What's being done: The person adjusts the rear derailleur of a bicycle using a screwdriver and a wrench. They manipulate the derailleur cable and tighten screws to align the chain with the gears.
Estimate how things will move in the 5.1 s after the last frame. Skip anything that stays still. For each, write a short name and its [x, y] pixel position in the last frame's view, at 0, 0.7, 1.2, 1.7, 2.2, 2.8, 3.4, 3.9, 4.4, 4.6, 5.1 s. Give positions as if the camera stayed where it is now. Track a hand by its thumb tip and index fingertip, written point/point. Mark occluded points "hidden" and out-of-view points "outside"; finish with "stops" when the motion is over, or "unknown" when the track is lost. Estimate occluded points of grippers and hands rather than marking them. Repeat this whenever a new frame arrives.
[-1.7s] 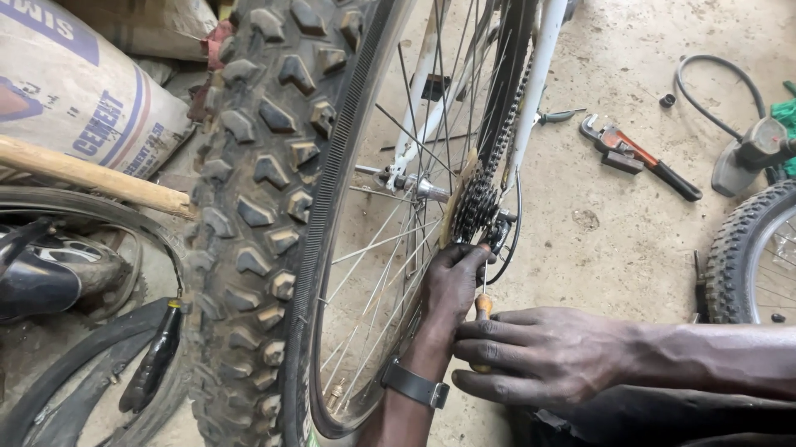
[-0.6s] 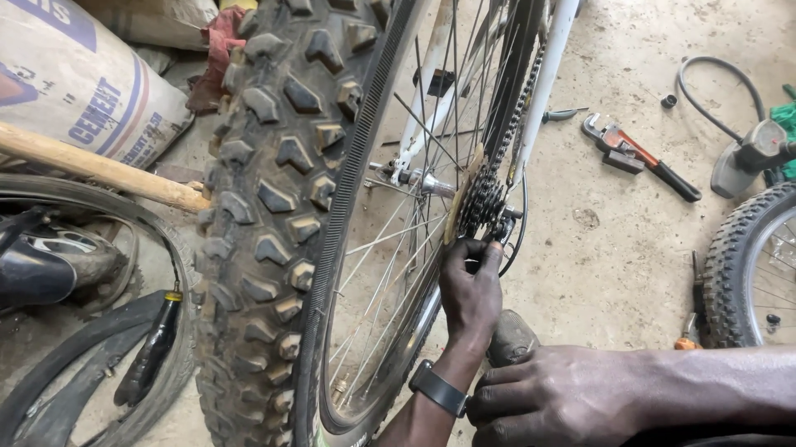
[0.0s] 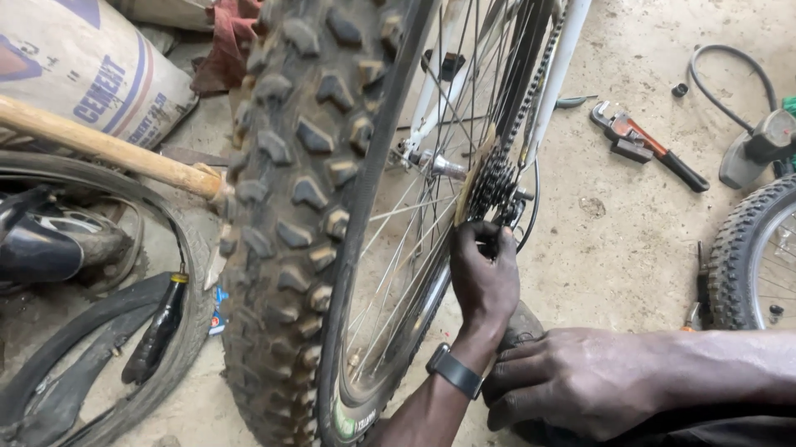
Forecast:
small screwdriver with orange-brown handle: hidden hidden hidden hidden hidden hidden [590, 248] [578, 260] [588, 252] [588, 254] [578, 252]
left hand: [506, 231]/[496, 235] [502, 231]/[497, 233] [495, 225]/[503, 234] [499, 233]/[496, 233] [496, 231]/[500, 235] [501, 236]/[498, 235] [506, 239]/[498, 234] [511, 239]/[497, 235] [506, 241]/[494, 257] stops
right hand: [529, 426]/[504, 421] [557, 391]/[539, 409] [533, 229]/[525, 209] [524, 227]/[531, 222] [527, 224]/[523, 209] [524, 224]/[529, 214] [528, 215]/[517, 193] [512, 205]/[519, 235] [509, 207]/[519, 239] [508, 219]/[516, 241] [509, 212]/[518, 230]

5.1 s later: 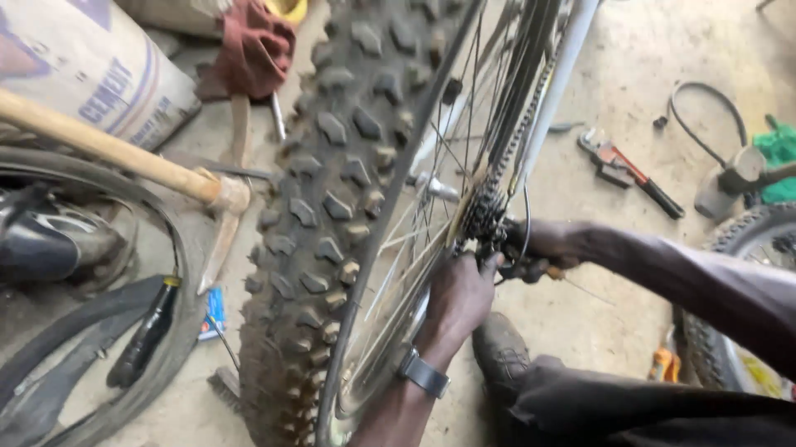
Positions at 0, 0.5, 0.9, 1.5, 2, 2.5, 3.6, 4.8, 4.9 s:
small screwdriver with orange-brown handle: [558, 274] [582, 274] hidden hidden hidden hidden [536, 246] [541, 253] [542, 254]
left hand: [498, 250]/[480, 276] [488, 263]/[476, 263] [486, 260]/[480, 245] [476, 274]/[479, 260] [494, 340]/[488, 334] [494, 380]/[488, 379] [498, 247]/[496, 237] stops
right hand: [495, 232]/[503, 250] [504, 225]/[514, 254] [512, 239]/[518, 254] [532, 234]/[522, 222] [555, 324]/[553, 319] [547, 317]/[543, 310] [515, 251]/[511, 231] stops

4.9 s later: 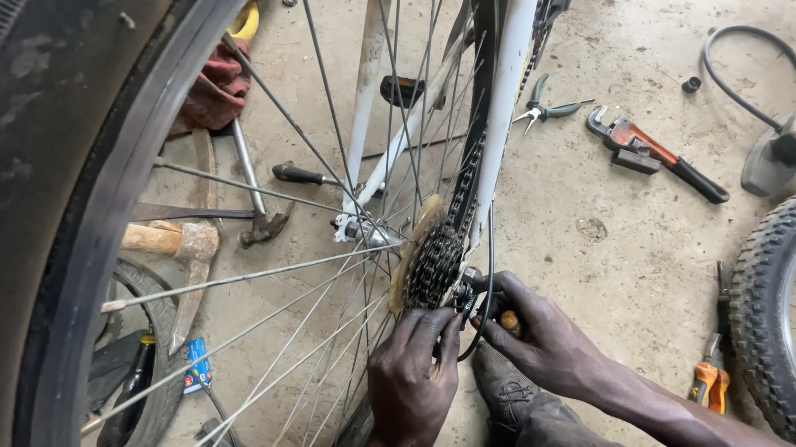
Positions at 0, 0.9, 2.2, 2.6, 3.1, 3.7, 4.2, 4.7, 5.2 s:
small screwdriver with orange-brown handle: [510, 323] [510, 323] [470, 379] [464, 372] [448, 379] [459, 374] [461, 380] [456, 381] [455, 384]
black and silver rear derailleur: [465, 296] [465, 294] [458, 281] [459, 282] [462, 280] [464, 286] stops
left hand: [452, 326]/[448, 314] [451, 321]/[440, 309] [440, 338]/[439, 325] [444, 341]/[445, 326] [448, 335]/[450, 319] [449, 336]/[452, 324] [452, 334]/[454, 325] [454, 334]/[454, 324] [442, 334]/[443, 301]
right hand: [480, 326]/[469, 287] [483, 326]/[471, 283] outside outside outside/[425, 439] outside/[461, 439] outside/[431, 445] outside outside

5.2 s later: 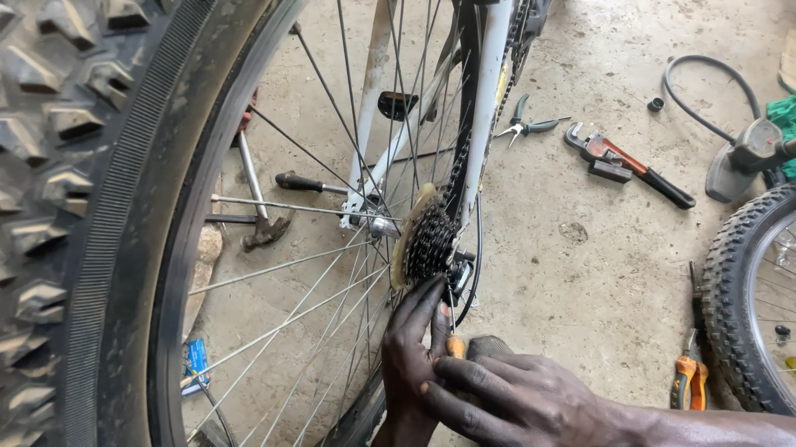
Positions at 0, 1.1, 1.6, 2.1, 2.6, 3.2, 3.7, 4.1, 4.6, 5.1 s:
small screwdriver with orange-brown handle: [455, 346] [453, 340] [556, 261] hidden hidden hidden [511, 343] stops
left hand: [441, 306]/[441, 280] [446, 310]/[448, 284] [443, 304]/[444, 276] [435, 308]/[444, 281] [436, 313]/[439, 281] outside outside outside outside outside
right hand: [459, 421]/[424, 395] [442, 416]/[435, 379] [527, 276]/[524, 259] [476, 285]/[459, 256] [486, 285]/[464, 258] [504, 311]/[501, 288] [433, 325]/[450, 265] [422, 313]/[440, 281] [437, 295]/[452, 278] [438, 293]/[458, 263]

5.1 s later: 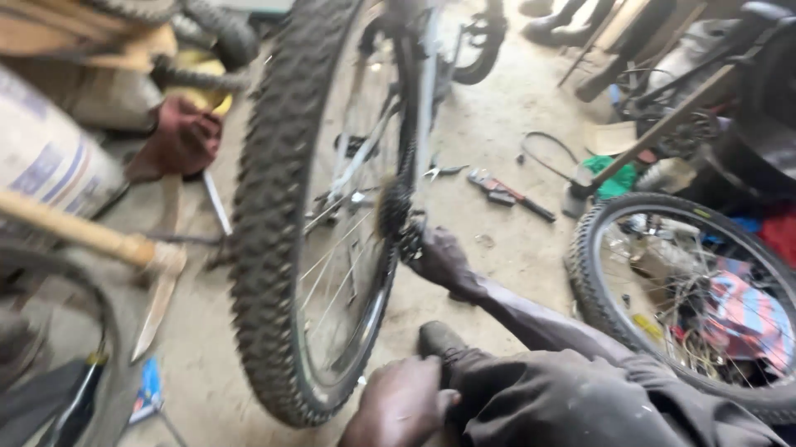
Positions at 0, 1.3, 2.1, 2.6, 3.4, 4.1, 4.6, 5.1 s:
small screwdriver with orange-brown handle: [463, 298] [475, 265] [412, 228] hidden hidden hidden hidden [468, 277]
black and silver rear derailleur: [412, 240] [416, 245] [405, 269] hidden hidden hidden hidden [407, 247]
left hand: [453, 397]/[428, 385] [423, 253]/[424, 265] [391, 291]/[387, 276] [389, 280]/[392, 276] [389, 282]/[392, 277] [393, 267]/[387, 273] [397, 260]/[385, 258] [411, 248]/[395, 245]
right hand: [406, 249]/[417, 225] [476, 270]/[471, 261] [419, 237]/[404, 212] [374, 267]/[347, 259] [372, 270]/[345, 267] [376, 291]/[370, 303] [379, 259]/[346, 284] [469, 239]/[457, 230]

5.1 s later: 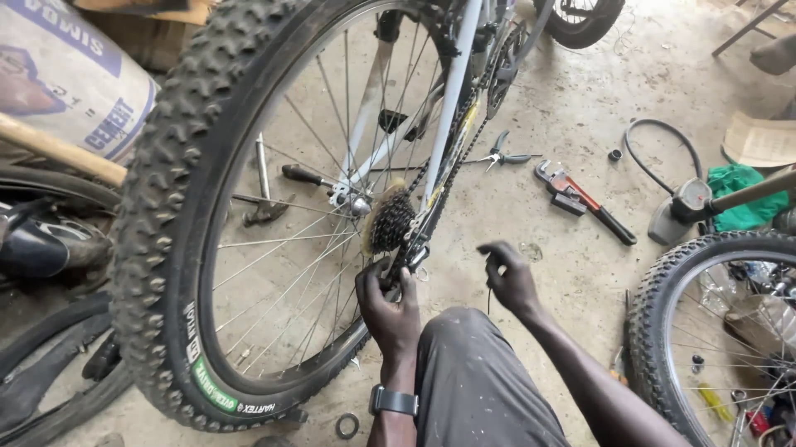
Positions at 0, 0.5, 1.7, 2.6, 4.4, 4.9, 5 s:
black and silver rear derailleur: [412, 257] [413, 254] [414, 251] [425, 255] stops
left hand: [405, 268]/[390, 259] [419, 257]/[405, 257] [429, 266]/[407, 258] [433, 277]/[415, 272] unknown
right hand: [489, 261]/[478, 248] [444, 229]/[432, 214] [440, 262]/[441, 270] [515, 361]/[504, 367] [470, 344]/[461, 339] [440, 398]/[422, 360] [436, 415]/[410, 358]

